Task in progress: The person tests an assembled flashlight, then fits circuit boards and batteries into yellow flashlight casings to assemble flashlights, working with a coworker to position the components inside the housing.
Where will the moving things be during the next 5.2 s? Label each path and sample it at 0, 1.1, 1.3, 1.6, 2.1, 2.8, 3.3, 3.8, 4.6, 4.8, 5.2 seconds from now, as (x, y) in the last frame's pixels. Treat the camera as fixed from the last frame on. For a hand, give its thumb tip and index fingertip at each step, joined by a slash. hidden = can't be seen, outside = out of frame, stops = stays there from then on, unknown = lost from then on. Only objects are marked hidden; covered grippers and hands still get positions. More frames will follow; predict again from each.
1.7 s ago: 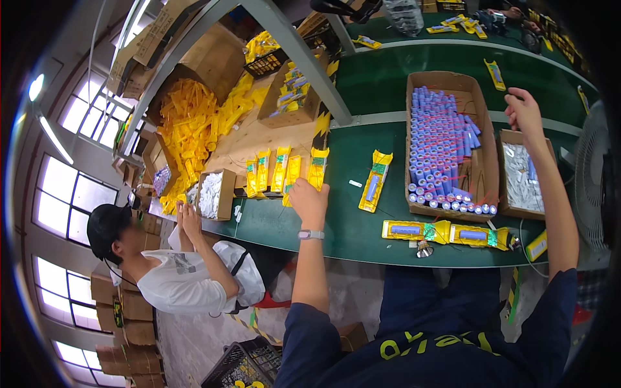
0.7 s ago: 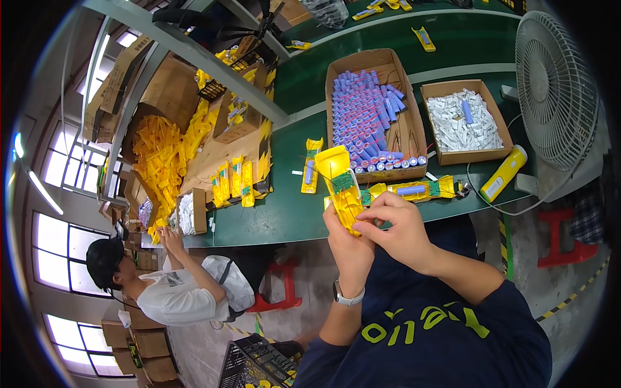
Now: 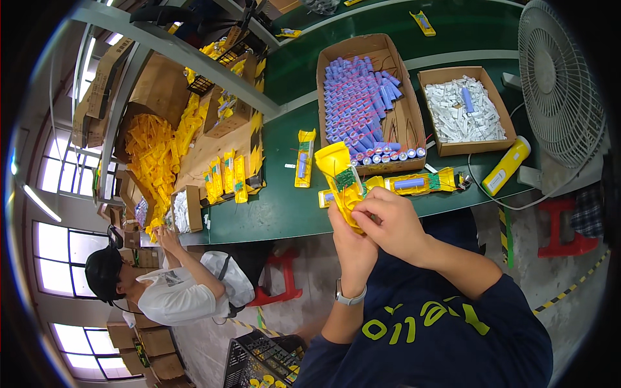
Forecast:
yellow flashlight casing with circuit board: (344, 186) (360, 190) (362, 190) (350, 189) (353, 183) (352, 185) (348, 185) (350, 185) (348, 166) stops
small white plastic part: hidden hidden hidden hidden hidden hidden hidden hidden (443, 176) (444, 185) (419, 200)
left hand: (378, 214)/(341, 193) (374, 215)/(374, 196) (379, 213)/(379, 196) (368, 208)/(366, 193) (370, 201)/(370, 186) (369, 201)/(368, 187) (365, 200)/(363, 187) (367, 201)/(365, 187) (376, 177)/(367, 162) stops
right hand: (357, 219)/(359, 213) (369, 209)/(377, 195) (384, 206)/(388, 192) (465, 124)/(467, 120) (470, 123)/(469, 119) (457, 127)/(456, 122) (464, 125)/(460, 117) (464, 132)/(460, 122) (449, 175)/(438, 167) (446, 185)/(432, 175) (427, 193)/(422, 190)

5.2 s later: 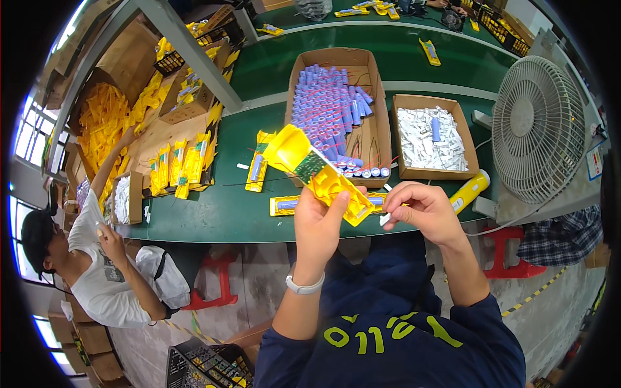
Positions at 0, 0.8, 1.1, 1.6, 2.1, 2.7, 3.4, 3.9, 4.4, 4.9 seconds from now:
yellow flashlight casing with circuit board: (318, 175) (321, 173) (322, 173) (324, 180) (318, 180) (320, 178) (315, 194) (314, 201) (328, 193) (342, 184)
small white plastic part: (385, 219) (361, 215) (363, 215) (369, 206) (370, 208) (369, 209) (361, 225) (358, 228) (373, 222) (383, 222)
left hand: (346, 191)/(339, 175) (350, 191)/(345, 176) (350, 190)/(346, 175) (352, 195)/(347, 182) (348, 192)/(345, 180) (347, 192)/(342, 179) (342, 207)/(336, 193) (340, 212)/(334, 200) (347, 203)/(343, 194) (362, 198)/(353, 187)
right hand: (395, 213)/(390, 210) (372, 209)/(374, 202) (374, 210)/(377, 204) (366, 209)/(364, 201) (366, 210)/(357, 204) (365, 211)/(357, 203) (359, 223)/(351, 218) (355, 229)/(349, 226) (368, 224)/(362, 218) (378, 223)/(373, 218)

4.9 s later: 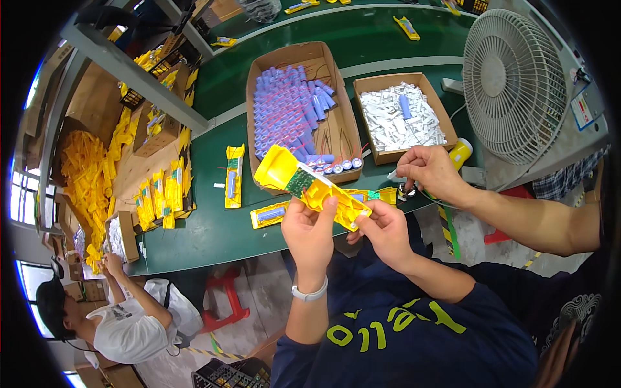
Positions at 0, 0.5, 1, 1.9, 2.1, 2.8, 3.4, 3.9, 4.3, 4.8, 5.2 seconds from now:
yellow flashlight casing with circuit board: (310, 187) (309, 189) (308, 189) (289, 196) (288, 196) (287, 191) (286, 189) (295, 184) (295, 183) (303, 178) (300, 173)
small white plastic part: (362, 216) (361, 216) (358, 217) (326, 233) (326, 232) (325, 230) (315, 238) hidden hidden hidden hidden
purple cylindrical battery: (357, 162) (357, 162) (357, 162) (354, 164) (354, 163) (398, 118) (294, 218) (299, 211) (301, 212) (322, 203) (357, 210)
left hand: (332, 197)/(321, 188) (333, 204)/(323, 193) (332, 206)/(326, 197) (308, 211)/(301, 199) (307, 209)/(300, 197) (306, 204)/(298, 190) (284, 208)/(292, 187) (325, 233)/(295, 180) (327, 232)/(295, 181) (324, 204)/(291, 201) (319, 202)/(299, 193)
right hand: (357, 218)/(351, 214) (356, 217)/(348, 208) (354, 219)/(348, 217) (361, 167)/(357, 153) (363, 168)/(358, 156) (403, 99)/(393, 91) (304, 209)/(302, 188) (306, 199)/(300, 184) (307, 190)/(300, 174) (327, 179)/(323, 165) (371, 203)/(370, 177)

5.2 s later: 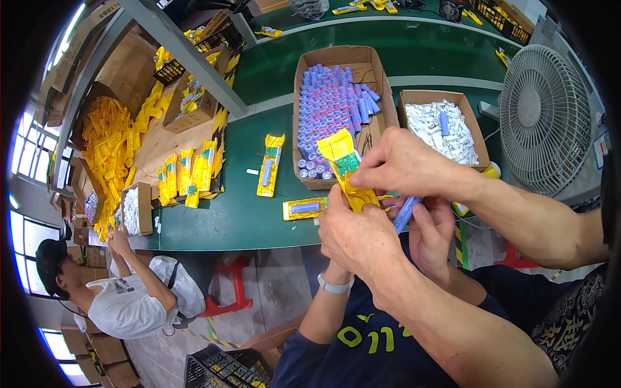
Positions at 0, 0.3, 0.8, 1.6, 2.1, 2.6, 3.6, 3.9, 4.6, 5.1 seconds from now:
yellow flashlight casing with circuit board: (348, 171) (337, 166) (357, 165) (351, 167) (348, 168) (348, 168) (363, 175) (359, 176) (348, 176) (329, 165)
small white plastic part: hidden hidden hidden (387, 213) (380, 216) hidden hidden hidden (374, 225) (397, 198)
purple cylindrical battery: (405, 213) (404, 229) (415, 220) (416, 219) (422, 200) (429, 174) (405, 172) (402, 184) (417, 171) (416, 185)
left hand: (364, 201)/(344, 190) (365, 189)/(345, 184) (382, 187)/(371, 170) (365, 181)/(366, 168) (378, 209)/(363, 165) (380, 216)/(360, 169) (383, 225)/(372, 174) (382, 226)/(368, 180) (377, 225)/(364, 181) (363, 189)/(359, 174)
right hand: (414, 209)/(416, 185) (354, 187)/(356, 176) (421, 213)/(420, 194) (417, 218)/(418, 196) (432, 192)/(428, 168) (399, 172)/(398, 160) (376, 191)/(390, 172) (380, 201)/(387, 184) (403, 181)/(398, 154) (411, 170)/(395, 163)

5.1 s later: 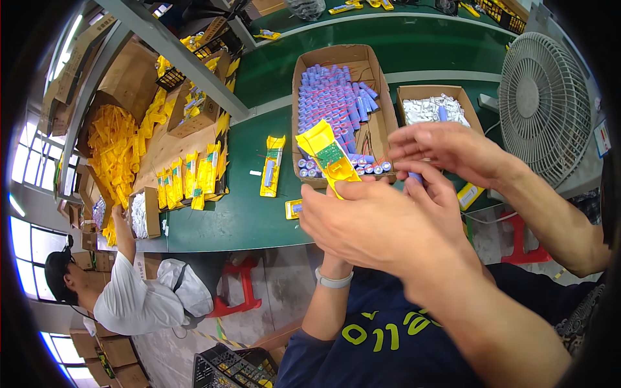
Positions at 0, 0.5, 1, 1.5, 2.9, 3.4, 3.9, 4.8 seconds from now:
yellow flashlight casing with circuit board: (332, 160) (405, 137) stops
small white plastic part: (400, 192) (422, 164) (422, 164) (422, 164) hidden hidden hidden hidden
purple cylindrical battery: (415, 178) (446, 195) (467, 200) (453, 219) (428, 146) stops
left hand: (364, 184)/(361, 168) (354, 161)/(364, 138) (401, 235)/(402, 212) (391, 252)/(396, 235) (386, 239)/(389, 226) stops
right hand: (412, 164)/(396, 157) (439, 196)/(436, 177) (453, 197)/(463, 170) (427, 226)/(427, 210) (441, 207)/(470, 178) (436, 219)/(466, 189) (401, 180)/(430, 149) (434, 222)/(459, 192)

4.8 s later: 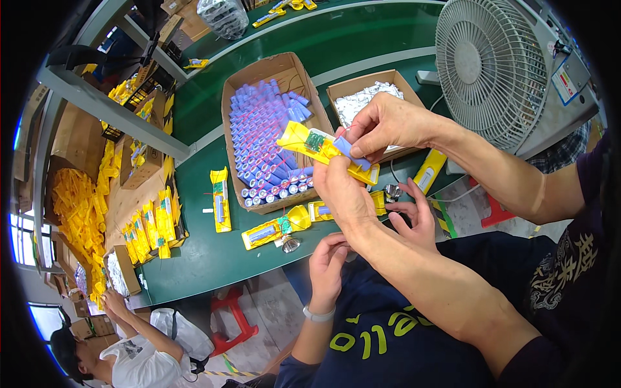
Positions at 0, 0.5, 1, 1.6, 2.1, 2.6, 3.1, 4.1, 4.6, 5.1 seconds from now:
yellow flashlight casing with circuit board: (166, 215) (166, 215) (166, 215) (166, 215) (166, 215) (166, 215) (168, 212) (191, 198) (268, 169) (268, 169)
left hand: (344, 249)/(346, 237) (344, 249)/(347, 237) (343, 247)/(347, 235) (338, 250)/(341, 236) (357, 297)/(362, 294) (348, 312)/(351, 309) (178, 225)/(169, 227) (209, 233)/(178, 229) (174, 359)/(165, 343) outside
right hand: (390, 217)/(409, 180) (390, 218)/(407, 182) (365, 135)/(364, 126) (345, 161)/(343, 155) (293, 249)/(281, 241) (328, 248)/(313, 245) (261, 256)/(247, 254) (230, 256)/(222, 251) (281, 177)/(272, 152) (275, 196)/(247, 181)

